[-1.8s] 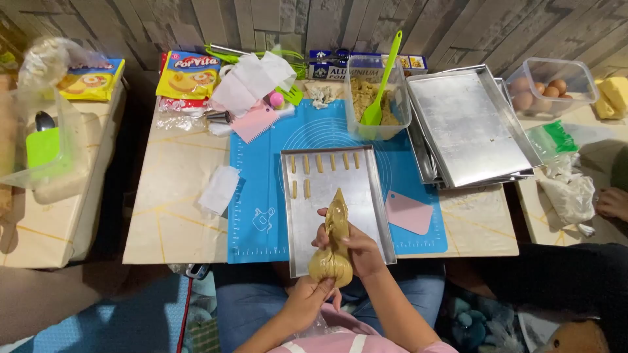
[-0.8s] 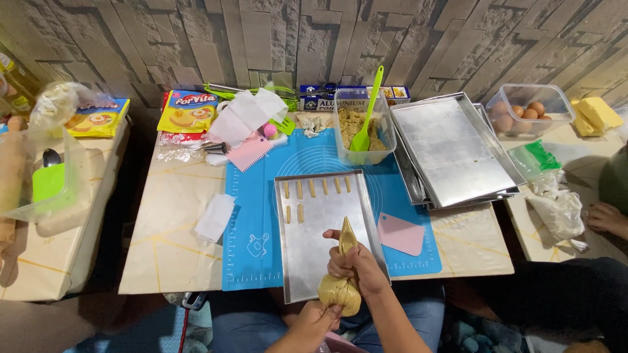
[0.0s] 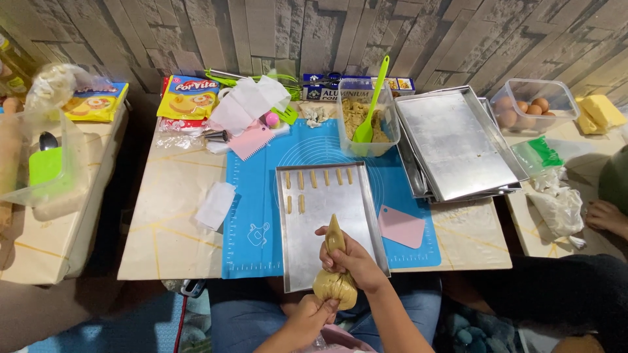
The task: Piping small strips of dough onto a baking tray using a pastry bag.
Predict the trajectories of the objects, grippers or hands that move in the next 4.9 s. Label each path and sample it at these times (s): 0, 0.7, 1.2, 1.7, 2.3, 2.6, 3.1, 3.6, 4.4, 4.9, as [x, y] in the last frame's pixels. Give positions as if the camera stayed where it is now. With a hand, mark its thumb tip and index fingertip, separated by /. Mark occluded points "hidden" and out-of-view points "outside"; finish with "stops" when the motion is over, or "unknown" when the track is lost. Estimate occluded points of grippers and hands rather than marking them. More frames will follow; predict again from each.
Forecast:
dough-filled piping bag: [335, 280] [333, 278] [328, 273] [328, 258] [326, 245] [326, 244] [326, 247] [326, 247] [328, 252] [328, 254]
left hand: [338, 299]/[331, 315] [334, 293]/[324, 321] [336, 294]/[318, 316] [333, 272]/[322, 295] [331, 258]/[324, 280] [331, 255]/[320, 279] [331, 257]/[319, 280] [332, 259]/[320, 282] [333, 264]/[325, 287] [333, 267]/[320, 291]
right hand: [330, 250]/[316, 234] [325, 247]/[320, 242] [329, 227]/[316, 238] [321, 216]/[317, 228] [317, 207]/[313, 221] [318, 209]/[315, 222] [318, 210]/[316, 224] [318, 212]/[319, 226] [318, 216]/[319, 231] [319, 220]/[319, 234]

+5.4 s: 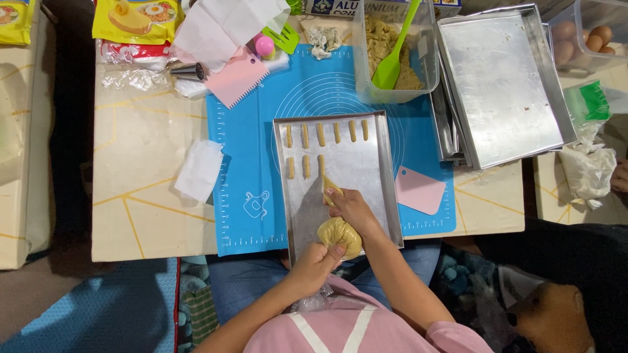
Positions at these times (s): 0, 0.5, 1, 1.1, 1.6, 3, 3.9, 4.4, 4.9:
dough-filled piping bag: [339, 230] [338, 231] [342, 239] [341, 239] [349, 252] [353, 260] [350, 217] [349, 208] [349, 205]
left hand: [344, 245]/[333, 269] [344, 245]/[330, 270] [349, 255]/[330, 279] [341, 258]/[334, 281] [347, 270]/[332, 290] [356, 274]/[337, 297] [354, 228]/[345, 253] [352, 220]/[345, 243] [352, 216]/[346, 240]
right hand: [327, 189]/[328, 204] [325, 190]/[326, 205] [333, 199]/[324, 208] [353, 195]/[326, 200] [354, 227]/[356, 214] [354, 222]/[341, 222] [345, 181]/[341, 192] [341, 170]/[346, 187] [338, 168]/[349, 185]

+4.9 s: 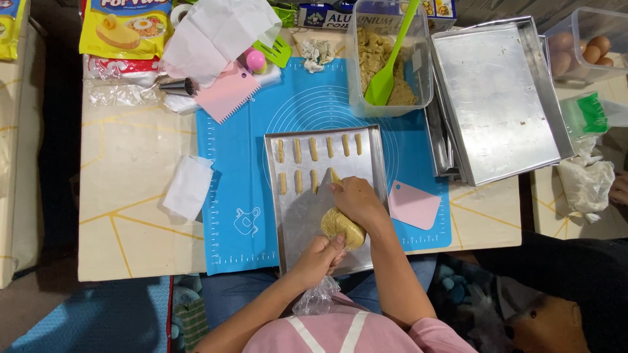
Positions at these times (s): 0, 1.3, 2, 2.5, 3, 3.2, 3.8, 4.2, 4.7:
dough-filled piping bag: [341, 224] [343, 226] [345, 231] [345, 233] [345, 235] [345, 236] [343, 249] [329, 259] [333, 271]
left hand: [345, 236]/[338, 260] [347, 240]/[342, 264] [349, 238]/[335, 268] [350, 241]/[334, 270] [349, 243]/[332, 272] [348, 244]/[333, 273] [348, 262]/[331, 289] [337, 281]/[336, 269] [331, 293]/[325, 296]
right hand: [332, 185]/[342, 203] [334, 190]/[341, 208] [336, 194]/[340, 204] [334, 200]/[340, 209] [335, 202]/[340, 209] [336, 203]/[340, 210] [330, 208]/[341, 223] [356, 243]/[326, 220] [358, 253]/[349, 260]

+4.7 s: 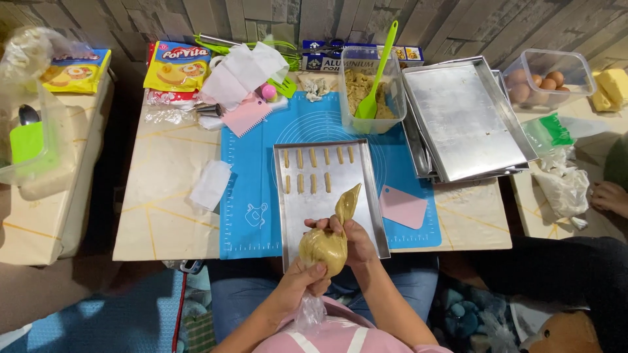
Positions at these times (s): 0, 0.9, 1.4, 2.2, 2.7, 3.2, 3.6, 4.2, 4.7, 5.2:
dough-filled piping bag: [326, 244] [328, 248] [311, 240] [326, 249] [339, 240] [348, 231] [348, 219] [348, 212] [350, 212] [353, 215]
left hand: [324, 264]/[320, 270] [330, 266]/[315, 286] [291, 245]/[286, 274] [332, 266]/[316, 286] [339, 261]/[323, 275] [336, 249]/[331, 242] [331, 230]/[330, 236] [330, 225]/[333, 227] [334, 226]/[335, 233] [335, 231]/[336, 238]
right hand: [346, 225]/[339, 233] [335, 218]/[332, 207] [327, 226]/[315, 197] [328, 216]/[324, 205] [342, 204]/[336, 194] [352, 197]/[353, 200] [349, 188]/[353, 194] [344, 182]/[352, 191] [345, 185]/[351, 192] [347, 189]/[352, 196]

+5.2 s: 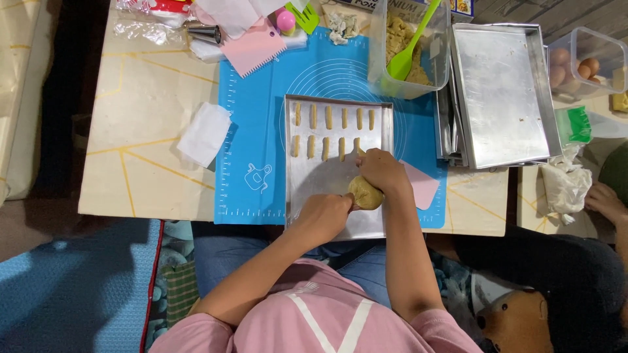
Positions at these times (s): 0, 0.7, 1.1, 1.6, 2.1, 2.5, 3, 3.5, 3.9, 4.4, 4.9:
dough-filled piping bag: [365, 190] [366, 195] [367, 196] [367, 198] [370, 206] [370, 207] [373, 200] [371, 187] stops
left hand: [347, 207]/[344, 214] [347, 211]/[345, 217] [348, 213]/[346, 218] [348, 216]/[346, 222] [356, 217]/[345, 226] [359, 222]/[350, 229] [368, 213]/[355, 221] [370, 202]/[356, 209] stops
right hand: [362, 160]/[363, 166] [359, 165]/[363, 172] [357, 168]/[363, 174] [359, 171]/[364, 174] [386, 192]/[382, 161] [380, 183]/[375, 171] [379, 169]/[377, 172] [377, 159]/[379, 161] stops

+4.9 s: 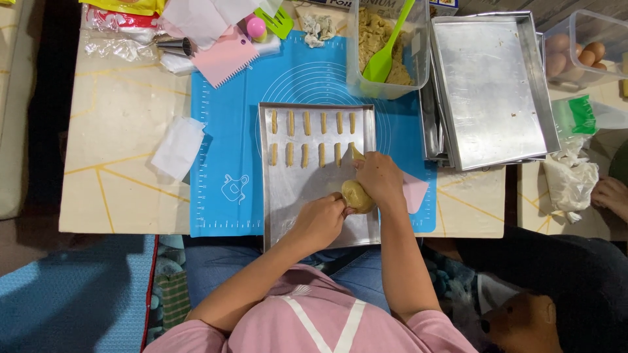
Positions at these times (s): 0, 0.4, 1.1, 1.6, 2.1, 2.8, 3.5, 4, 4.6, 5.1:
dough-filled piping bag: [356, 193] [357, 195] [357, 198] [359, 201] [359, 203] [360, 212] [313, 250] [311, 261] [308, 255] [316, 254]
left hand: [349, 210]/[343, 215] [350, 212]/[343, 217] [343, 218]/[344, 219] [343, 220]/[344, 222] [342, 222]/[343, 225] [350, 224]/[340, 238] [296, 252]/[300, 265] [309, 264]/[306, 279] [304, 255]/[300, 274] [307, 258]/[309, 262]
right hand: [360, 162]/[365, 163] [359, 164]/[365, 165] [361, 173]/[364, 172] [355, 174]/[364, 175] [352, 175]/[363, 178] [361, 179]/[360, 177] [338, 248]/[302, 237] [297, 296]/[295, 252] [300, 258]/[293, 244] [310, 249]/[311, 245]

